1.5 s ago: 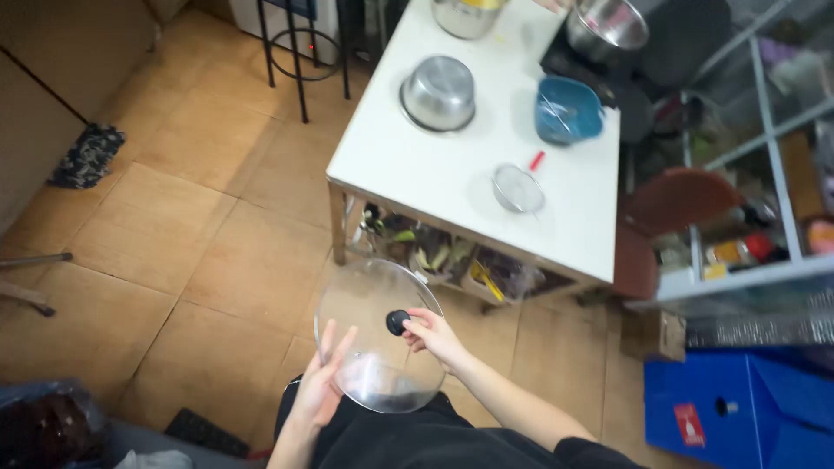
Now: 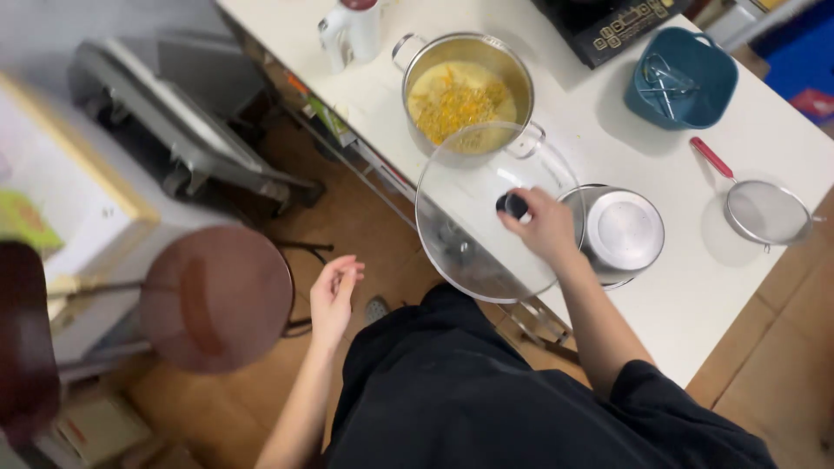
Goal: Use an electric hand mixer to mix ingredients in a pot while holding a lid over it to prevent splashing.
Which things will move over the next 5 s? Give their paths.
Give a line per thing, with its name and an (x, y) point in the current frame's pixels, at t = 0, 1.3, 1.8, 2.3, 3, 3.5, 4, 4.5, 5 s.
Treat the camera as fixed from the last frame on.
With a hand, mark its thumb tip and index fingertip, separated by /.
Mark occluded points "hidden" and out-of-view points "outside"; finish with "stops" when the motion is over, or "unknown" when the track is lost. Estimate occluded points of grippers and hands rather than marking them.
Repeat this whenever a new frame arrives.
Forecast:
glass lid with black knob: (500, 212) (470, 84) stops
white and maroon electric hand mixer: (351, 29) (351, 29) (351, 29) (351, 29) (353, 19) (349, 20) (346, 33) (327, 36) (321, 31)
metal wire beater: (665, 76) (665, 76) (665, 76) (674, 87) (567, 12) outside (411, 8) (397, 19) (383, 7)
left hand: (350, 273)/(353, 260) (458, 40)/(470, 27) (482, 48)/(493, 30) (428, 43)/(428, 25) (355, 19)/outside (338, 7)/outside (338, 15)/outside (334, 28)/(327, 9) (334, 32)/(319, 15)
right hand: (500, 219)/(511, 201) (467, 76)/(479, 57) (573, 92)/(582, 86) (650, 92)/(667, 101) (553, 9)/(551, 14) outside (389, 7)/(382, 19) (616, 35)/(617, 36) (641, 74)/(664, 61)

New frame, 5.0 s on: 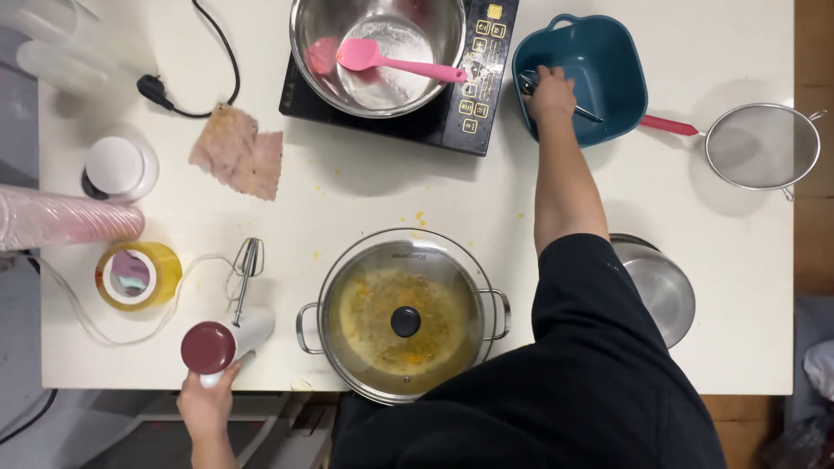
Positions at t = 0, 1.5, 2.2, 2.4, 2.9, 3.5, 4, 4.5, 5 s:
white and maroon electric hand mixer: (222, 347) (207, 381) (196, 373) (197, 365) (181, 356) (197, 363) (234, 361) (257, 356) outside
metal wire beater: (249, 278) (220, 383) (209, 381) (207, 375) (185, 371) (187, 341) (180, 316) (198, 312) (271, 466)
metal wire beater: (558, 98) (223, 312) (247, 323) (247, 317) (257, 298) (215, 297) (201, 288) (222, 287) (320, 413)
left hand: (238, 363)/(210, 360) (186, 411)/(164, 392) (176, 401)/(153, 382) (178, 399)/(157, 377) (164, 397)/(148, 371) (190, 400)/(166, 385) (227, 406)/(218, 386) (253, 424)/(238, 398) (216, 398)/(220, 393)
right hand: (525, 99)/(537, 68) (213, 304)/(219, 295) (247, 338)/(230, 308) (244, 336)/(236, 303) (260, 304)/(246, 281) (258, 276)/(218, 242) (218, 408)/(236, 360) (245, 401)/(244, 392) outside

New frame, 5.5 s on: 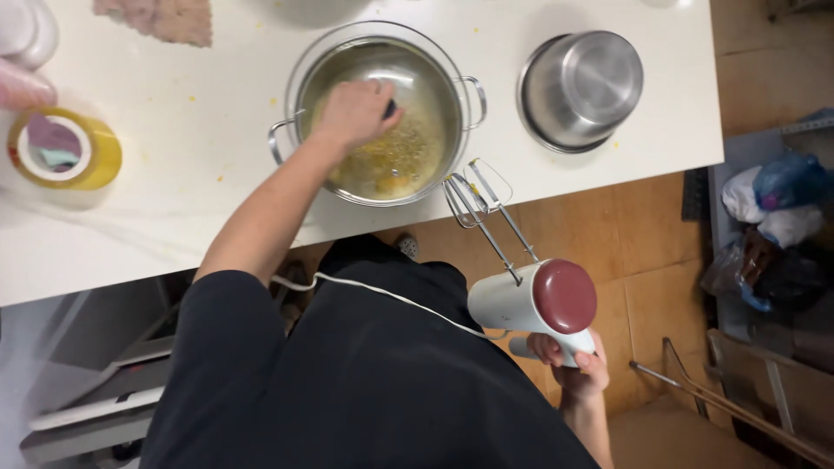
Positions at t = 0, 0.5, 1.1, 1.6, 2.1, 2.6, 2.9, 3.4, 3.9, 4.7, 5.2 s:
glass lid with black knob: (379, 112) (364, 100) (375, 109) (360, 104) (347, 102) (355, 95) (357, 98) (354, 98) (356, 98) (361, 101) (363, 99)
white and maroon electric hand mixer: (537, 304) (491, 246) (452, 200) (455, 198) (456, 198) (459, 184) (458, 187) (462, 177) (475, 172) stops
metal wire beater: (502, 208) (442, 167) hidden hidden hidden hidden hidden hidden hidden hidden hidden
metal wire beater: (478, 224) (426, 184) hidden hidden hidden hidden hidden hidden hidden hidden hidden
left hand: (401, 111)/(381, 99) (380, 98)/(357, 88) (390, 97)/(371, 84) (375, 92)/(354, 80) (370, 109)/(355, 93) (377, 103)/(361, 84) (379, 104)/(363, 89) (376, 104)/(363, 86) (377, 110)/(366, 87) (382, 111)/(370, 91) (385, 108)/(373, 89)
right hand: (580, 358)/(555, 350) (521, 274)/(509, 284) (493, 207)/(461, 213) (491, 206)/(469, 225) (488, 212)/(473, 228) (501, 200)/(481, 212) (497, 207)/(481, 219) (498, 203)/(485, 212) (494, 203)/(499, 191) (497, 185)/(508, 186) (495, 193)/(505, 195)

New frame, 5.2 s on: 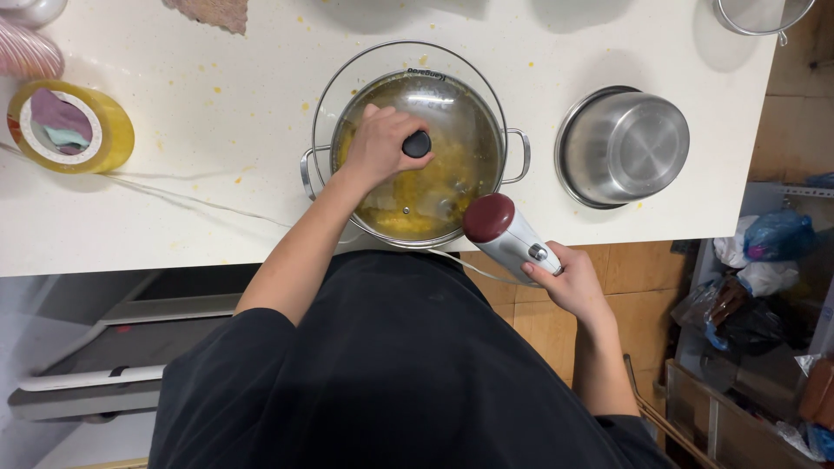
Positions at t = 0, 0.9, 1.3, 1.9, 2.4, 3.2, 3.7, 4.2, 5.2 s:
glass lid with black knob: (409, 142) (351, 155) (385, 166) (391, 165) (393, 168) (412, 151) (412, 145) (415, 142) (422, 145)
white and maroon electric hand mixer: (507, 237) (505, 180) (502, 157) (502, 174) (504, 197) (475, 238) (441, 241) (463, 228) (482, 213)
left hand: (430, 156)/(422, 136) (361, 178)/(350, 159) (391, 189)/(381, 168) (395, 184)/(383, 163) (399, 184)/(389, 163) (429, 149)/(423, 129) (429, 137)/(419, 118) (428, 133)/(419, 111) (429, 140)/(419, 119)
right hand: (524, 265)/(532, 264) (531, 185)/(526, 202) (538, 144)/(529, 174) (562, 199)/(531, 195) (561, 222)/(531, 222) (497, 280)/(495, 263) (458, 285)/(464, 268) (480, 252)/(481, 253) (503, 234)/(501, 239)

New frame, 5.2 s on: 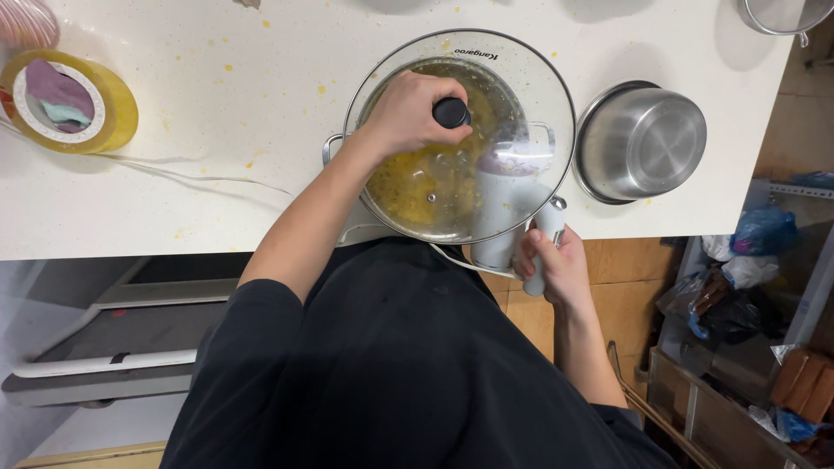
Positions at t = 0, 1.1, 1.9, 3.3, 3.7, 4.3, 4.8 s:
glass lid with black knob: (459, 137) (441, 148) (445, 148) (412, 118) (430, 143) (450, 139) (446, 137)
white and maroon electric hand mixer: (513, 208) (479, 249) (511, 219) (452, 179) (470, 214) (493, 237) (514, 235)
left hand: (467, 132)/(458, 109) (455, 152)/(447, 130) (453, 148)/(441, 128) (414, 110)/(399, 89) (435, 133)/(421, 113) (469, 130)/(458, 109) (463, 131)/(452, 113)
right hand: (535, 230)/(531, 235) (499, 288)/(503, 279) (523, 255)/(528, 255) (474, 217)/(475, 218) (489, 247)/(486, 239) (510, 278)/(509, 264) (525, 269)/(529, 265)

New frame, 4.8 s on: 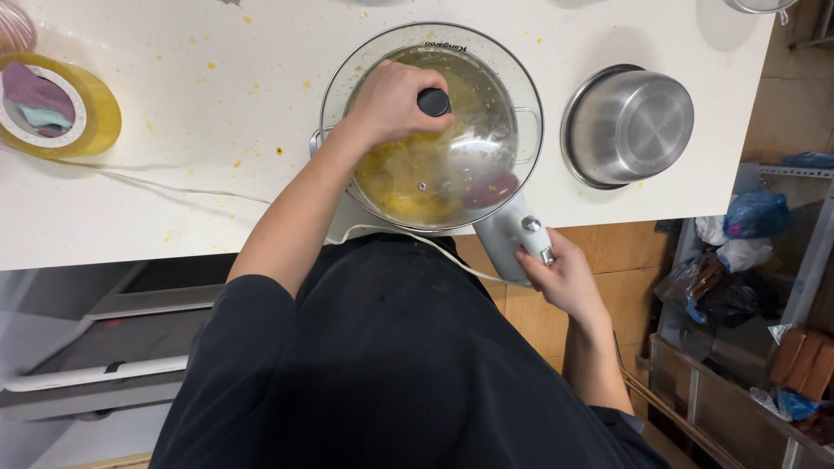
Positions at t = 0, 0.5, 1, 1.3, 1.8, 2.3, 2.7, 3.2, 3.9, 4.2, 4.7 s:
glass lid with black knob: (433, 126) (426, 125) (429, 120) (442, 116) (443, 115) (436, 122) (429, 126) (428, 118) (403, 111) (412, 119) (436, 130)
white and maroon electric hand mixer: (506, 221) (523, 188) (502, 191) (470, 212) (491, 219) (508, 213) (512, 200) (495, 176) (436, 174) (456, 197) (498, 210)
left hand: (449, 119)/(437, 102) (436, 115)/(424, 98) (436, 106)/(424, 88) (457, 104)/(448, 86) (464, 106)/(452, 88) (451, 115)/(439, 99) (440, 117)/(425, 100) (427, 105)/(413, 90) (396, 98)/(380, 81) (410, 106)/(396, 90) (441, 123)/(425, 105)
right hand: (518, 255)/(522, 251) (532, 215)/(535, 214) (516, 228)/(516, 216) (491, 254)/(496, 244) (506, 254)/(509, 249) (514, 244)/(520, 244) (522, 223)/(528, 227) (513, 205)/(516, 200) (463, 210)/(455, 184) (481, 236)/(475, 210) (519, 238)/(526, 230)

